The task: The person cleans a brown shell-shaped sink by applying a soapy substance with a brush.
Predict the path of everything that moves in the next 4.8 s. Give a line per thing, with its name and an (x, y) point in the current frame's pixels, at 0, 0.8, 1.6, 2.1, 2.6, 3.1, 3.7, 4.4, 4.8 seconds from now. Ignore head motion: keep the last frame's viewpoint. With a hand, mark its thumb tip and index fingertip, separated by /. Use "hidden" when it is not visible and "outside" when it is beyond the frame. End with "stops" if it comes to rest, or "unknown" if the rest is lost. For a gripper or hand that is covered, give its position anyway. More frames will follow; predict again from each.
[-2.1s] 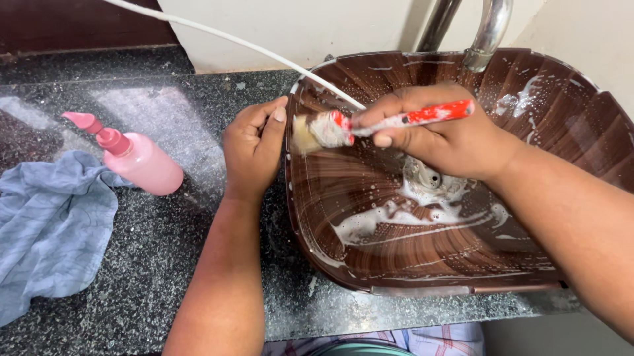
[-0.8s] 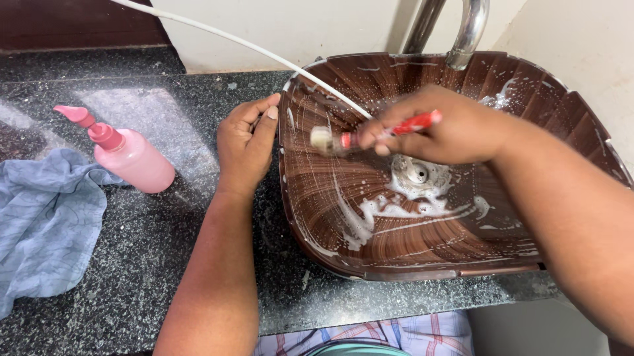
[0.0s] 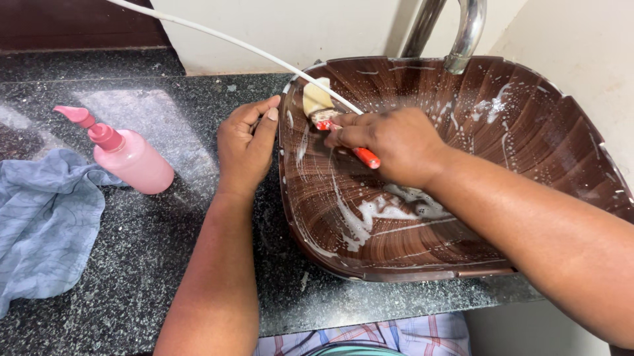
red-handled paintbrush: (340, 130) (411, 194) (361, 129) (413, 184) (379, 151) (382, 141) (366, 136) (430, 199) (378, 181)
right hand: (348, 156)/(333, 144) (422, 206)/(403, 212) (360, 153)/(347, 138) (416, 183)/(397, 190) (396, 159)/(370, 153) (385, 152)/(370, 142) (370, 157)/(352, 145) (424, 210)/(416, 219) (385, 197)/(370, 204)

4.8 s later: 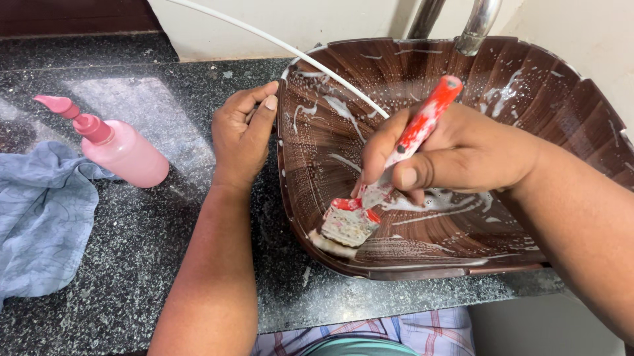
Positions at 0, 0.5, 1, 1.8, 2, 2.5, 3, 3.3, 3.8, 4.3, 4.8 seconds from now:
red-handled paintbrush: (388, 172) (393, 192) (395, 195) (379, 172) (379, 142) (375, 153) (603, 163) (551, 169) (512, 181) (569, 175) (549, 186)
right hand: (396, 190)/(378, 197) (406, 205)/(388, 207) (405, 209)/(390, 217) (386, 192)/(368, 188) (378, 153)/(363, 149) (378, 163)/(357, 158) (589, 148)/(602, 161) (533, 150)/(554, 163) (505, 170)/(491, 173) (561, 158)/(557, 175) (531, 177)/(539, 188)

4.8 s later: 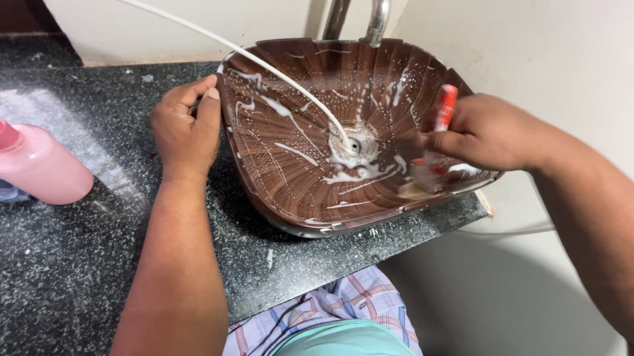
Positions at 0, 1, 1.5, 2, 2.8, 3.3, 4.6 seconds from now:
red-handled paintbrush: (436, 145) (411, 145) (489, 80) (493, 116) (433, 45) (384, 59) (414, 66)
right hand: (423, 139)/(430, 149) (409, 133)/(409, 145) (489, 85)/(494, 81) (487, 99)/(493, 97) (434, 47)/(433, 42) (386, 63)/(388, 54) (422, 50)/(414, 60)

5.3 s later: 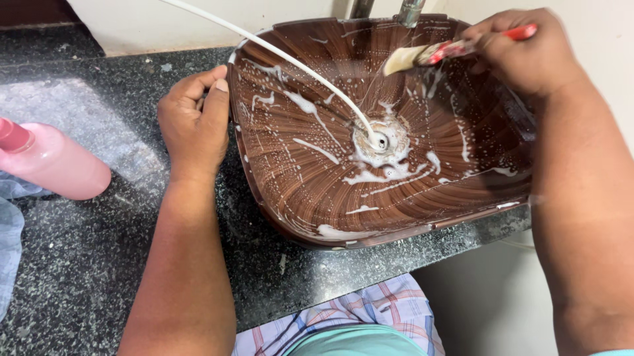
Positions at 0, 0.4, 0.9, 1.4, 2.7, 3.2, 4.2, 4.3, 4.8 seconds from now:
red-handled paintbrush: (459, 47) (454, 91) (460, 101) (419, 92) (467, 68) (439, 90) (443, 157) (414, 162) (509, 141)
right hand: (480, 46)/(463, 47) (480, 54)/(467, 66) (472, 62)/(461, 74) (437, 59)/(430, 73) (481, 32)/(475, 47) (433, 90)/(460, 88) (444, 127)/(453, 148) (429, 120)/(429, 145) (510, 99)/(507, 112)

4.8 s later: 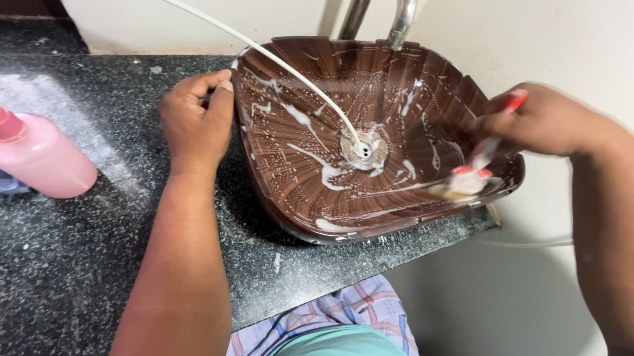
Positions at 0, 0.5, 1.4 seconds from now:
red-handled paintbrush: (482, 153) (332, 103) (306, 104)
right hand: (483, 117)/(481, 129) (315, 87)/(350, 97) (315, 132)/(304, 110)

